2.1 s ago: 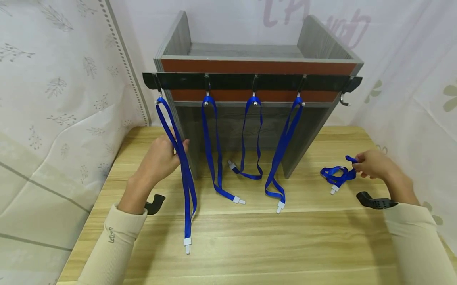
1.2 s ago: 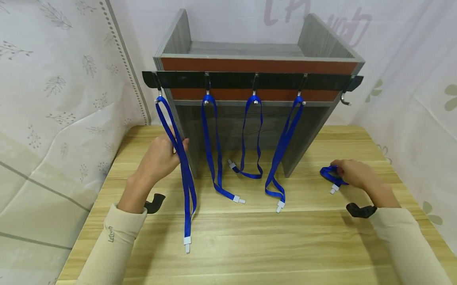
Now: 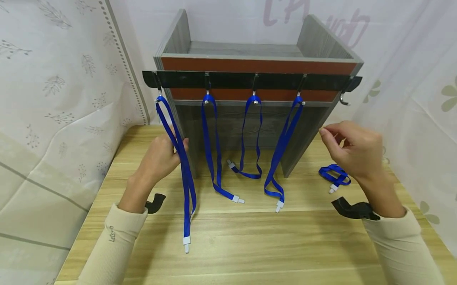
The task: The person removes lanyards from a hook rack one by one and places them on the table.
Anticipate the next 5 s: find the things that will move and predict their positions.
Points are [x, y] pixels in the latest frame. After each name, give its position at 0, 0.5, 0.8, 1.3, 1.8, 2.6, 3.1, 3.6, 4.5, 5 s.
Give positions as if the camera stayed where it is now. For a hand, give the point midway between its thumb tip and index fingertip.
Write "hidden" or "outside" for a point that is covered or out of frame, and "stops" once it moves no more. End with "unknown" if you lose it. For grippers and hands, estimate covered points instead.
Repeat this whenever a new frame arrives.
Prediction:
blue lanyard with white clip: [280, 151] [280, 151] [280, 151] [288, 154] [332, 138] hidden hidden [379, 162] [360, 213] [353, 208]
right hand: [321, 132] [293, 117] [290, 115] [306, 106] [381, 81] unknown

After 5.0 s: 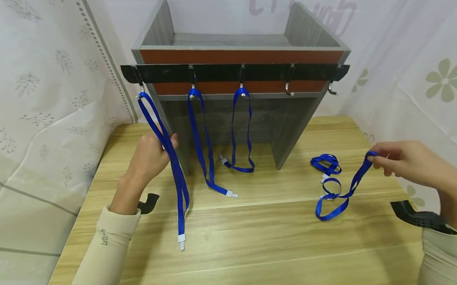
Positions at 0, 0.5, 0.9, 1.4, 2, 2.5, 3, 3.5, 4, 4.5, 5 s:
blue lanyard with white clip: [344, 196] [351, 193] [350, 200] [344, 197] [347, 189] [349, 196] [345, 203] [337, 204] [337, 207] [323, 220] [323, 220]
right hand: [368, 160] [386, 179] [402, 184] [399, 182] [395, 166] [391, 176] [371, 183] [344, 190] [328, 196] [337, 177] [319, 160]

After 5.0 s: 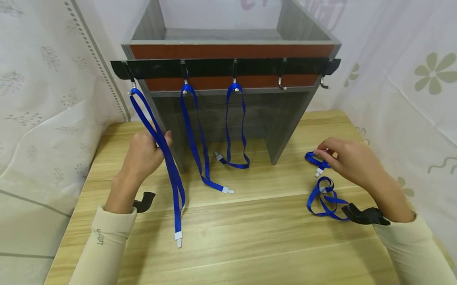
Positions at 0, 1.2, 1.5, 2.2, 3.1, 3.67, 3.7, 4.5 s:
blue lanyard with white clip: [236, 130] [235, 131] [237, 134] [285, 146] [277, 166] [291, 175] [291, 175] [272, 181]
right hand: [313, 154] [234, 98] [239, 97] [297, 83] [285, 143] [295, 147] [294, 146] [281, 173]

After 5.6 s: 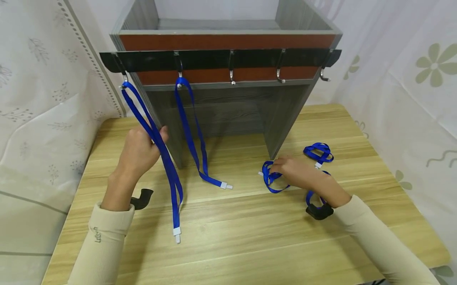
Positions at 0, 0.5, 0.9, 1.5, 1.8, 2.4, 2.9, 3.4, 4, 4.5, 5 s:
blue lanyard with white clip: [196, 138] [196, 138] [196, 138] [196, 138] [195, 145] [215, 146] [233, 146] [231, 167] [227, 187] stops
right hand: [272, 174] [271, 154] [242, 132] [178, 105] [181, 99] unknown

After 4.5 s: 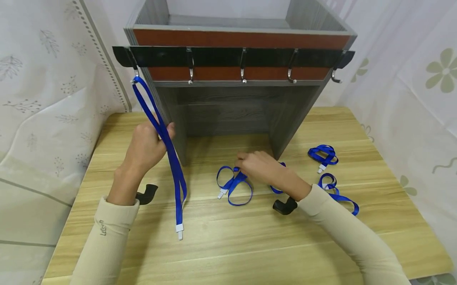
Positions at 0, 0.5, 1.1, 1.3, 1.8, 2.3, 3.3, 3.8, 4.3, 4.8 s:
blue lanyard with white clip: [172, 154] [172, 154] [172, 154] [172, 154] [172, 154] [172, 154] [172, 152] [173, 181] [183, 195] [181, 190]
right hand: [234, 170] [232, 187] [220, 155] [210, 144] [155, 116] [135, 110] [138, 105] [158, 182] [174, 180] [168, 183]

